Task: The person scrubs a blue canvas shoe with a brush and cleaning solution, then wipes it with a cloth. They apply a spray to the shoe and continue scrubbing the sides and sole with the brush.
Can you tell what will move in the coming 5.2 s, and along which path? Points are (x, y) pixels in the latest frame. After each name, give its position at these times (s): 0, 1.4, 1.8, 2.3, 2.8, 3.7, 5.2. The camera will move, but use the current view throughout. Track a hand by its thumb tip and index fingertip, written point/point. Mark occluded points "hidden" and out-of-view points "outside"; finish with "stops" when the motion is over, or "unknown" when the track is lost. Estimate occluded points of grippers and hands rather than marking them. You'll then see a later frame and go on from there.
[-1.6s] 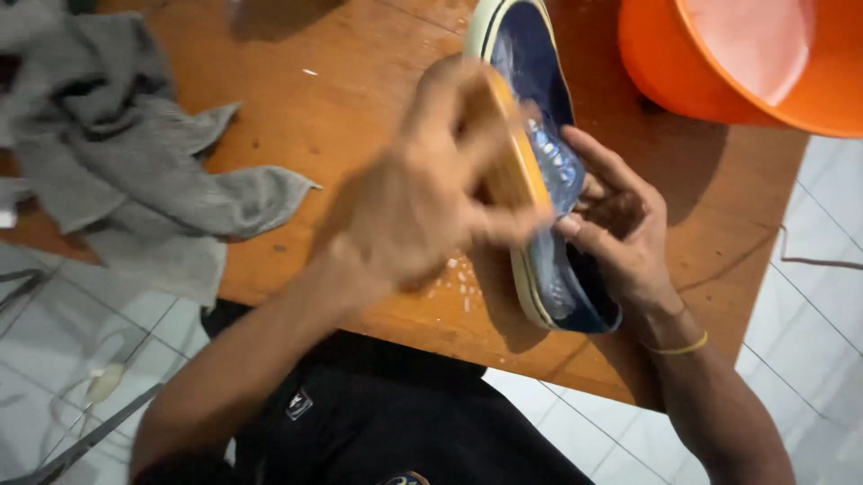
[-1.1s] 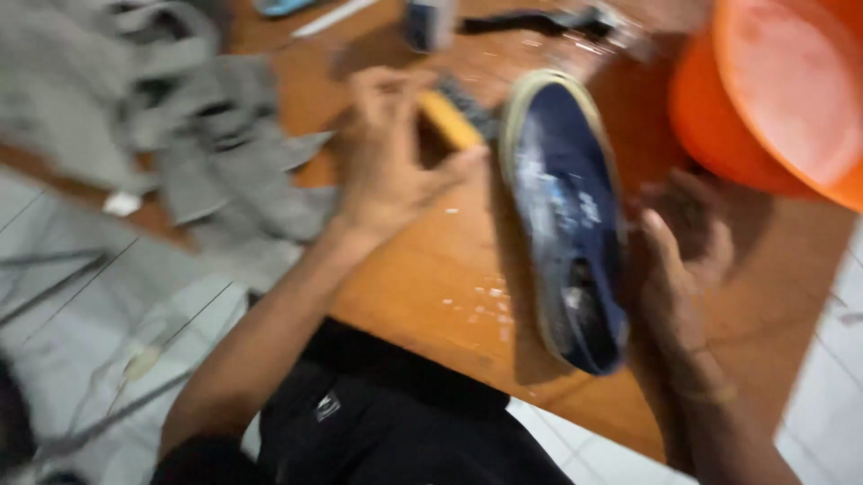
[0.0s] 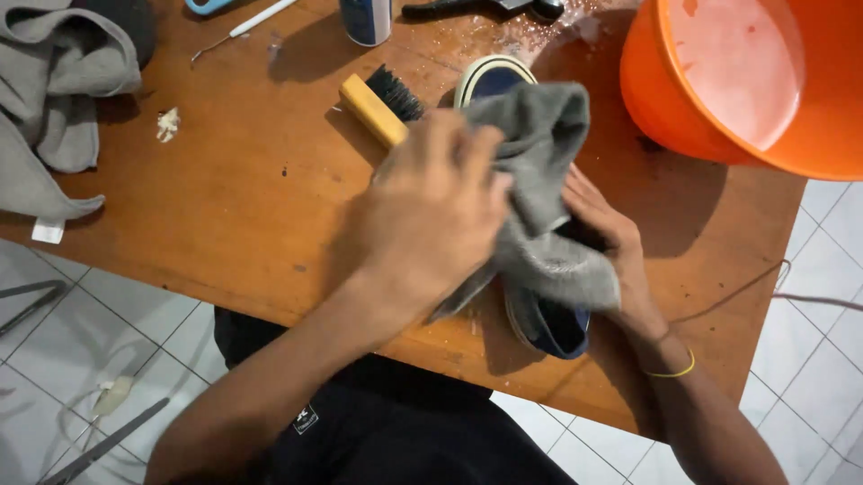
navy canvas shoe: (542, 276) (524, 218) (529, 233) (513, 198) (520, 208) hidden (530, 299)
darker gray cloth: (533, 195) (548, 206) (542, 192) (529, 281) (446, 287) (557, 235) (473, 164)
left hand: (508, 177)/(488, 140) (509, 164)/(489, 145) (516, 143)/(499, 105) (480, 247)/(464, 242) (389, 290)/(390, 259) (528, 257)/(552, 210) (405, 49)/outside
right hand: (559, 245)/(561, 188) (537, 250)/(550, 240) (527, 246)/(539, 203) (528, 247)/(529, 195) (566, 240)/(579, 181) unknown

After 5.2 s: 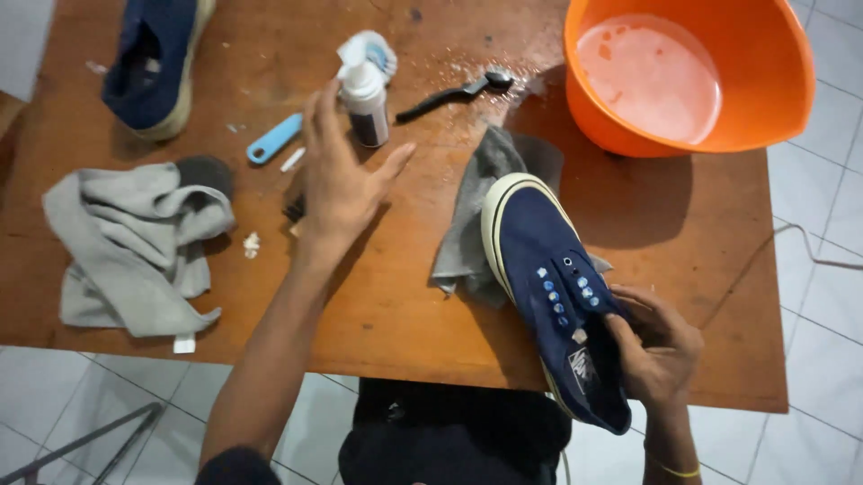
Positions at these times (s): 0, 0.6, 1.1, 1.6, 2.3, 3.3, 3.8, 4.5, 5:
navy canvas shoe: (557, 299) (548, 300) (549, 301) (547, 304) (609, 291) (581, 313) (573, 311) (597, 352) (615, 285)
darker gray cloth: (479, 209) (479, 209) (479, 209) (479, 209) (492, 199) (493, 33) (488, 67) (513, 165) (456, 262)
white pump bottle with blue label: (364, 97) (341, 78) (296, 103) stops
small black brush: (456, 94) (456, 94) (456, 94) (474, 37) (378, 17) stops
left hand: (409, 143)/(338, 83) (362, 109)/(314, 72) (347, 106)/(327, 92) (433, 68)/(430, 49) (525, 300)/(533, 249) (509, 82)/(524, 47) (511, 129)/(527, 91) (504, 232)/(520, 198) (446, 297)/(465, 263)
right hand: (607, 313)/(616, 292) (592, 314)/(596, 287) (600, 314)/(605, 290) (594, 321)/(603, 292) (647, 320)/(652, 302) (626, 321)/(629, 300) (623, 321)/(622, 300) (638, 347)/(625, 322) (641, 306)/(647, 287)

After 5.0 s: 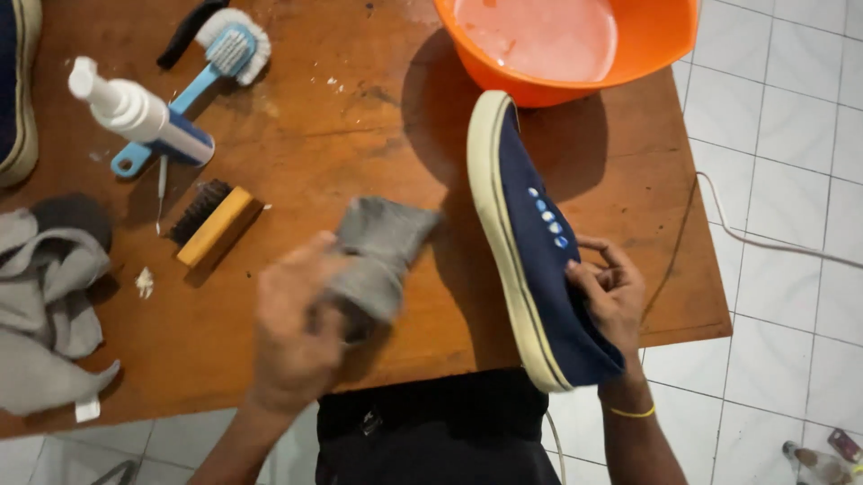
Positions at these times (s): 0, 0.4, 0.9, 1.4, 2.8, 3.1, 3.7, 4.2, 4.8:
navy canvas shoe: (542, 249) (465, 235) (460, 234) (460, 234) (460, 234) (460, 234) (461, 240) (460, 217) (445, 219)
darker gray cloth: (375, 259) (339, 298) (317, 272) (375, 313) (366, 348) (323, 297) (404, 255) (406, 223) (407, 210)
left hand: (342, 305)/(360, 263) (245, 283)/(241, 332) (198, 259)/(232, 218) (308, 398)/(331, 283) (300, 434)/(202, 294) (303, 277)/(262, 245) (419, 229)/(395, 192) (421, 183)/(434, 132) (424, 170)/(424, 134)
right hand: (570, 265)/(573, 245) (515, 242)/(507, 219) (379, 375)/(389, 287) (437, 365)/(420, 351) (376, 322)/(350, 288) (423, 332)/(422, 271) (451, 308)/(475, 283) (458, 252)/(450, 209) (446, 251)/(446, 230)

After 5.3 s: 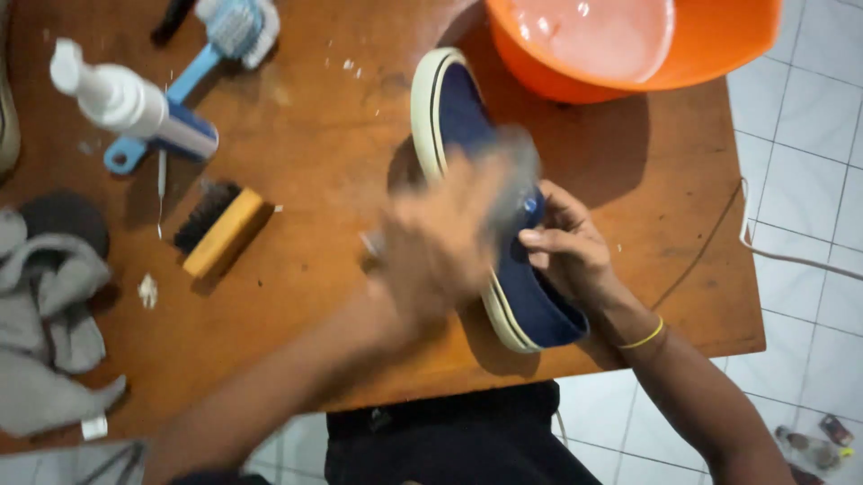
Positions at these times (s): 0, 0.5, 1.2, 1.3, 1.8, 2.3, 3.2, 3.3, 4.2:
navy canvas shoe: (496, 209) (499, 194) (493, 216) (486, 188) (511, 207) (523, 192) (507, 211) (500, 216) (473, 226)
darker gray cloth: (496, 195) (574, 338) (485, 181) (536, 260) (532, 397) (524, 253) (298, 296) (301, 302) (301, 312)
left hand: (505, 213)/(507, 152) (571, 341)/(579, 318) (482, 190)/(478, 150) (522, 266)/(517, 229) (543, 404)/(555, 374) (522, 267)/(531, 217) (354, 269)/(324, 227) (357, 279)/(337, 230) (338, 283)/(318, 247)
right hand: (529, 234)/(531, 208) (556, 198)/(540, 201) (533, 204)/(521, 212) (537, 201)/(526, 207) (559, 195)/(542, 193) (534, 214)/(548, 183) (518, 246)/(540, 241) (512, 247)/(520, 232) (479, 249)/(514, 138)

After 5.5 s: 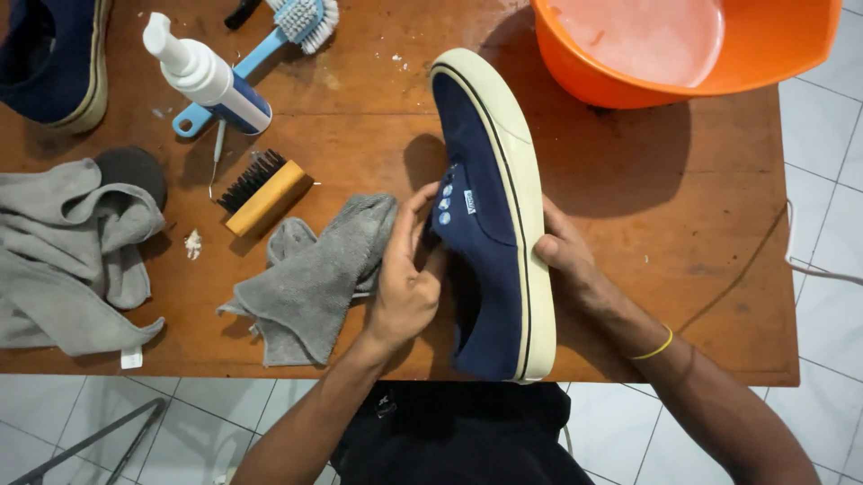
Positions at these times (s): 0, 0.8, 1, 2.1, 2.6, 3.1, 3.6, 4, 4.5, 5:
navy canvas shoe: (494, 218) (497, 203) (493, 207) (495, 203) (496, 203) (494, 204) (498, 205) (503, 202) (507, 202) (503, 215)
wooden brush with black bristles: (260, 193) (260, 193) (260, 193) (260, 193) (260, 193) (260, 193) (260, 193) (260, 193) (279, 186) (288, 216)
white pump bottle with blue label: (208, 78) (208, 78) (210, 83) (468, 238) (471, 232) (472, 235) (401, 185) (328, 91) (348, 81) (348, 81)
left hand: (439, 251)/(434, 182) (240, 117)/(105, 63) (269, 106)/(153, 37) (480, 265)/(526, 189) (491, 247)/(506, 172) (492, 253)/(512, 182) (433, 204)/(397, 118) (360, 98)/(309, 50) (300, 206)/(275, 163) (256, 199)/(305, 156)
right hand: (534, 252)/(495, 189) (536, 237)/(507, 171) (524, 245)/(505, 163) (540, 197)/(509, 156) (539, 196)/(508, 155) (536, 198)/(507, 155) (533, 231)/(504, 169) (533, 290)/(513, 210) (533, 288)/(515, 212) (513, 281)/(512, 153)

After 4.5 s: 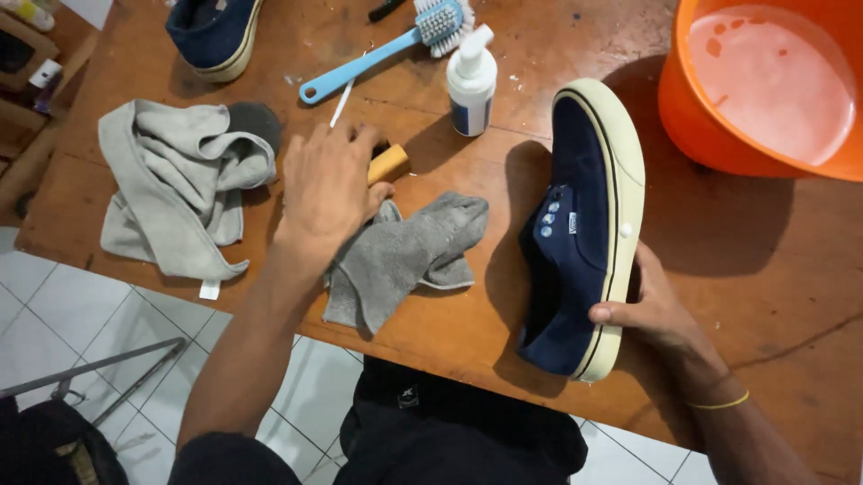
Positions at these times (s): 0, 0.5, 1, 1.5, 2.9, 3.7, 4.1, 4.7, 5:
navy canvas shoe: (584, 232) (599, 241) (602, 229) (603, 220) (576, 239) (590, 248) (582, 237) (590, 239) (594, 243)
wooden brush with black bristles: (378, 166) (405, 193) (469, 199) (639, 278) (619, 282) (616, 241) (618, 297) (622, 283) (619, 227)
left hand: (389, 188)/(379, 144) (389, 171)/(432, 143) (432, 169)/(482, 159) (667, 328)/(678, 240) (621, 284)/(591, 275) (623, 277)/(596, 287) (624, 315)/(611, 310) (627, 298)/(605, 284) (635, 265)/(598, 271)
right hand: (592, 320)/(590, 243) (598, 306)/(619, 186) (607, 281)/(613, 197) (610, 301)/(610, 190) (604, 320)/(598, 242) (641, 251)/(569, 250) (642, 248)/(571, 247) (636, 248)/(579, 257) (638, 242)/(579, 242)

